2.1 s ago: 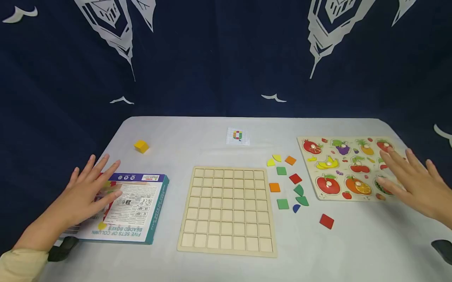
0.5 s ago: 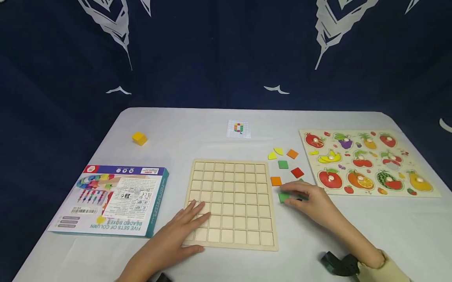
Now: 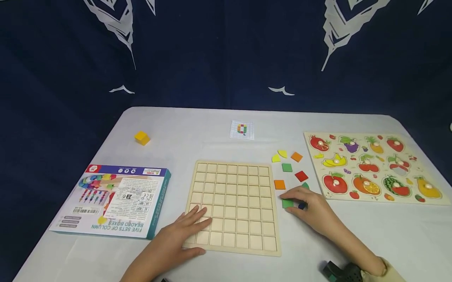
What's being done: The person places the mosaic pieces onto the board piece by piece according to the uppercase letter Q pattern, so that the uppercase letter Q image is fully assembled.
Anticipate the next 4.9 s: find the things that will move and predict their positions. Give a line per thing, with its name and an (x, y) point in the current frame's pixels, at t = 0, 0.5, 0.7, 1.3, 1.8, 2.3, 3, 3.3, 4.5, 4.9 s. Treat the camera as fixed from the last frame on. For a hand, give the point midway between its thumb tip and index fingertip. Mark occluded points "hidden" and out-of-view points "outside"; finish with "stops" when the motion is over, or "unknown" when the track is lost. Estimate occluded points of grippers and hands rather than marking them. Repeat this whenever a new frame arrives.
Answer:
green square tile: (287, 203) (285, 194) (272, 188) (245, 187) stops
green square tile: (287, 168) (287, 168) (287, 168) (287, 168) (287, 168) (287, 168) (287, 168) (286, 166) (279, 167) (256, 188)
right hand: (288, 204) (285, 195) (274, 188) (246, 187) (243, 188) (246, 188) (293, 157) (289, 161) (282, 168) (259, 187)

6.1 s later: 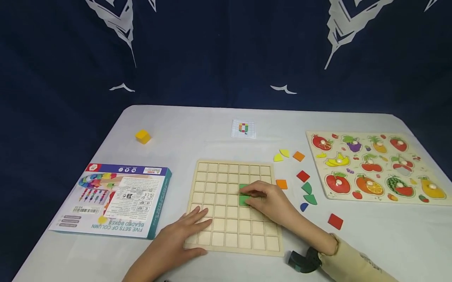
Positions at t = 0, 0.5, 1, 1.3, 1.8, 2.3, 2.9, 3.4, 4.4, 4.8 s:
orange square tile: (281, 184) (281, 184) (282, 184) (282, 184) (283, 178) (262, 168) (223, 192) (220, 198) stops
right hand: (248, 196) (290, 174) (286, 183) (285, 185) (286, 178) (266, 168) (226, 192) (224, 197) (300, 149) (299, 152)

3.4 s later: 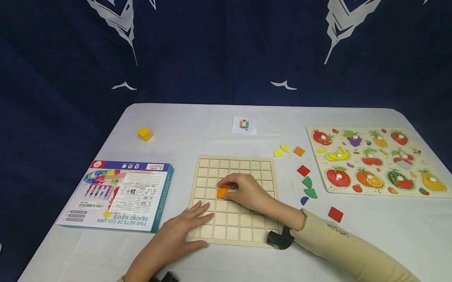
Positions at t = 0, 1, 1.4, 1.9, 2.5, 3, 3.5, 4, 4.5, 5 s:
orange square tile: (299, 151) (299, 151) (299, 151) (294, 154) (295, 155) (266, 158) (227, 176) (223, 183) stops
right hand: (225, 192) (300, 145) (300, 147) (298, 152) (298, 153) (269, 157) (229, 174) (224, 181) (237, 169) (303, 161)

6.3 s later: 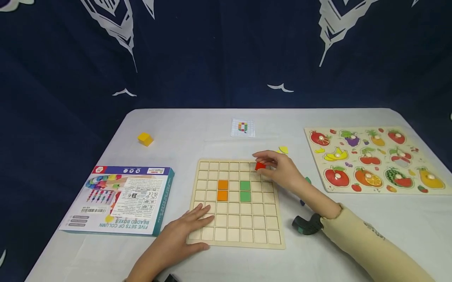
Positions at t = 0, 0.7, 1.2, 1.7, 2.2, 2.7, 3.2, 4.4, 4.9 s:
red square tile: (261, 166) (235, 172) stops
red square tile: (336, 213) (336, 213) (336, 213) (336, 213) (336, 213) (336, 212) (320, 204) (233, 206) (233, 207)
right hand: (261, 164) (233, 171) (235, 169) (284, 157) (327, 192) (336, 214) (321, 203) (233, 203) (235, 204)

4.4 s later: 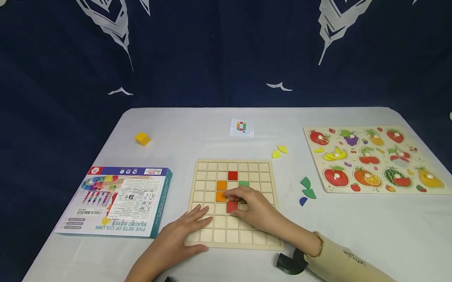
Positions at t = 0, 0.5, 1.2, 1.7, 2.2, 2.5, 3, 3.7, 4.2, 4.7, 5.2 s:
green quarter-circle tile: (309, 193) (309, 193) (309, 193) (309, 193) (309, 193) (308, 197) (306, 197) (269, 190) (222, 205) stops
right hand: (232, 204) (234, 205) (238, 202) (309, 194) (315, 197) (314, 200) (311, 200) (275, 193) (228, 206) (225, 210) (225, 210)

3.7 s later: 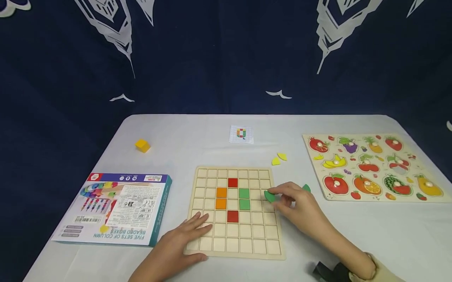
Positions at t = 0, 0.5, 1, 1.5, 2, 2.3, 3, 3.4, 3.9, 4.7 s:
green quarter-circle tile: (270, 197) (222, 212) stops
green quarter-circle tile: (307, 188) (307, 188) (307, 188) (307, 188) (307, 188) (306, 190) (303, 194) (302, 194) (300, 190) (251, 205)
right hand: (275, 200) (228, 213) (225, 217) (225, 217) (248, 199) (295, 187) (306, 195) (303, 195) (301, 193) (253, 209)

